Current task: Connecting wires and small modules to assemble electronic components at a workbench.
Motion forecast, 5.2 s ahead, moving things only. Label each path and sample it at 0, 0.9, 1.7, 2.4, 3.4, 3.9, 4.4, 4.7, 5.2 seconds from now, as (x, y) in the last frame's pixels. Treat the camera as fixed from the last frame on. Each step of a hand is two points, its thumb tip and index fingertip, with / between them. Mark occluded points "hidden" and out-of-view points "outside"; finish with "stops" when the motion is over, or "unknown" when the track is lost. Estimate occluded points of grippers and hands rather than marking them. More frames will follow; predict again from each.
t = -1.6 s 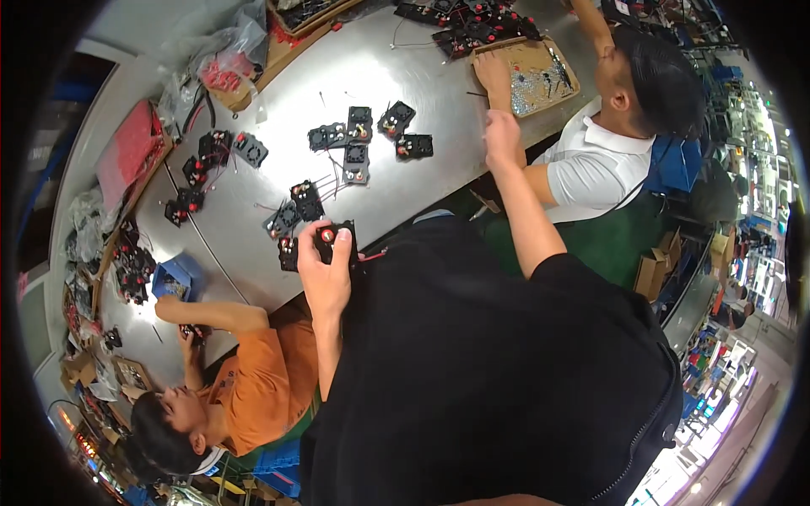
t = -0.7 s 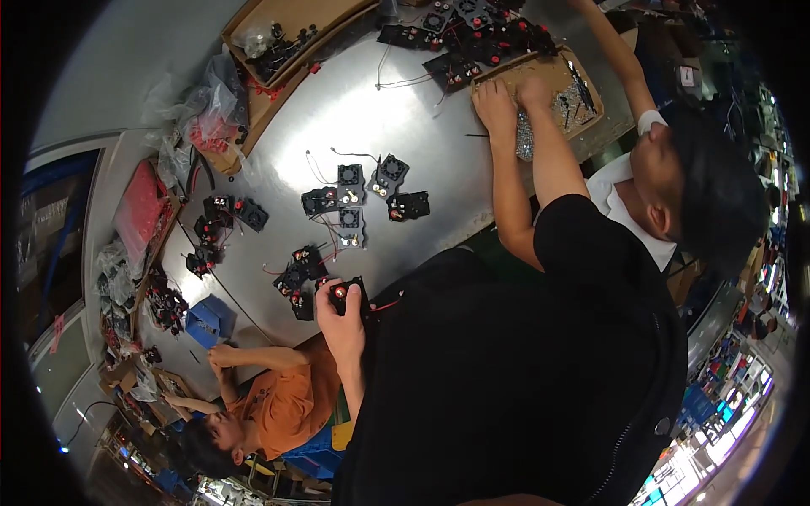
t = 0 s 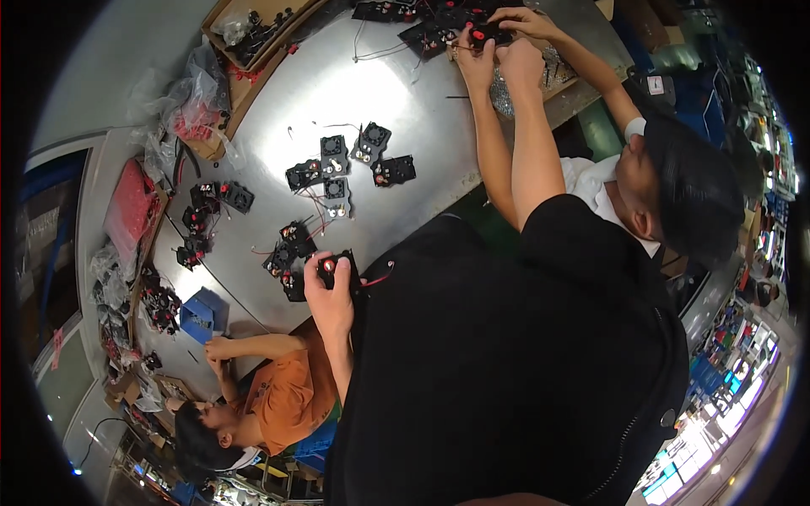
black fan module with red terminal and red wire: (337, 273) (322, 290) (354, 264) (354, 249) (325, 293) (324, 302) (301, 303) (291, 305) (292, 308)
small metal nut: hidden hidden hidden hidden (322, 287) (321, 292) (298, 292) (283, 299) (284, 304)
left hand: (345, 257)/(337, 253) (330, 290)/(327, 268) (340, 256)/(353, 242) (331, 247)/(339, 227) (338, 297)/(323, 268) (334, 308)/(317, 283) (313, 303)/(287, 289) (302, 302)/(270, 294) (304, 304)/(268, 299)
right hand: (495, 53)/(498, 56) (318, 273)/(311, 259) (390, 164)/(389, 161) (493, 48)/(474, 28) (332, 286)/(326, 281) (324, 293)/(323, 285) (299, 292)/(297, 281) (292, 297)/(284, 294) (294, 305)/(284, 298)

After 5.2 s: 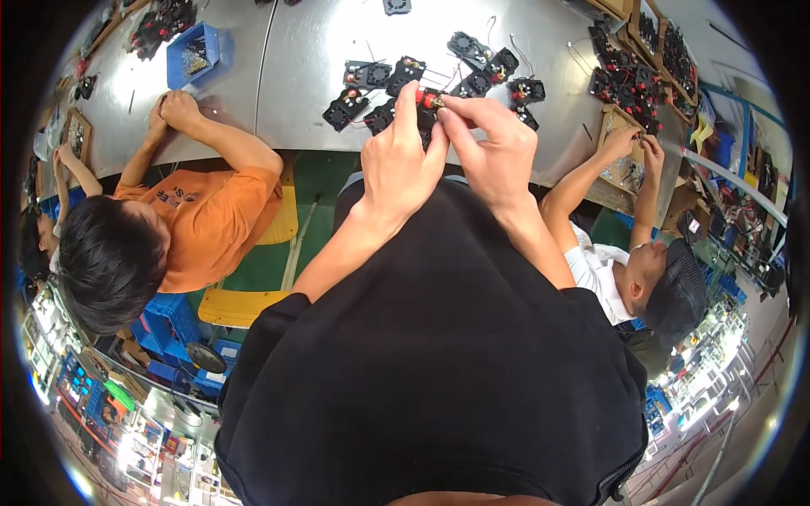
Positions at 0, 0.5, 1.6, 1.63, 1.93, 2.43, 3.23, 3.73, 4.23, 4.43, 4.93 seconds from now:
black fan module with red terminal and red wire: (427, 113) (419, 110) (413, 105) (413, 105) (409, 107) (394, 110) (401, 130) (394, 138) (379, 133) (382, 134) (390, 138)
small metal nut: (439, 101) (434, 96) (427, 93) (427, 93) (420, 96) hidden hidden hidden hidden hidden hidden
left hand: (443, 123)/(416, 80) (436, 121)/(411, 78) (420, 119)/(399, 73) (418, 119)/(398, 73) (412, 125)/(393, 76) (411, 119)/(385, 80) (401, 104)/(425, 112) (393, 110)/(400, 110) (364, 99)/(387, 101) (369, 103)/(392, 105) (384, 107)/(400, 109)
right hand: (449, 113)/(452, 98) (442, 107)/(448, 100) (429, 115)/(440, 85) (430, 113)/(441, 84) (422, 121)/(430, 96) (423, 123)/(438, 82) (467, 96)/(467, 80) (462, 129)/(455, 119) (465, 124)/(458, 115) (460, 121)/(454, 110) (458, 129)/(455, 119)

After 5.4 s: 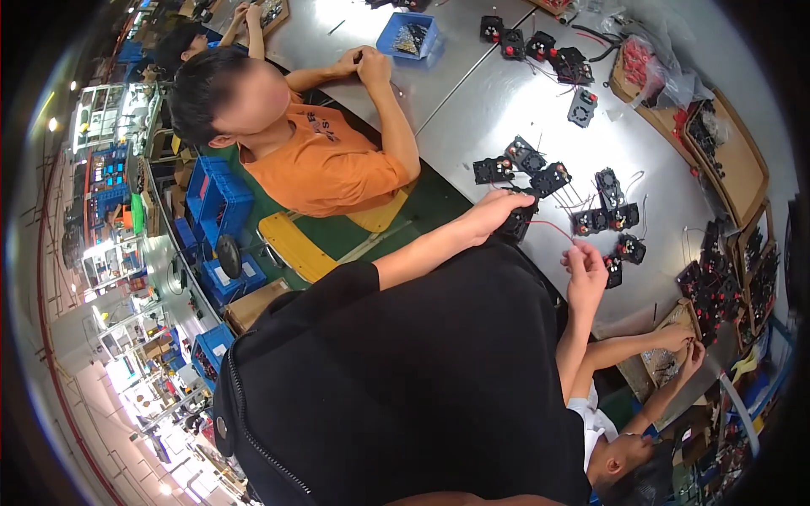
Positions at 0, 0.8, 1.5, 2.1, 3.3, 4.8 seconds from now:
black fan module with red terminal and red wire: (516, 219) (499, 219) (496, 200) (523, 188) (525, 167) (525, 167)
black fan module with red and black terminals: (582, 106) (582, 106) (582, 106) (582, 106) (565, 86) (607, 127)
left hand: (533, 196)/(537, 204) (515, 205)/(508, 199) (514, 197)/(507, 183) (535, 196)/(530, 166) (570, 100)/(546, 78) (614, 107)/(606, 123)
right hand: (577, 247)/(576, 242) (581, 256)/(580, 251) (590, 252)/(588, 249) (568, 261)/(565, 260) (596, 282)/(596, 287) (663, 363)/(659, 363)

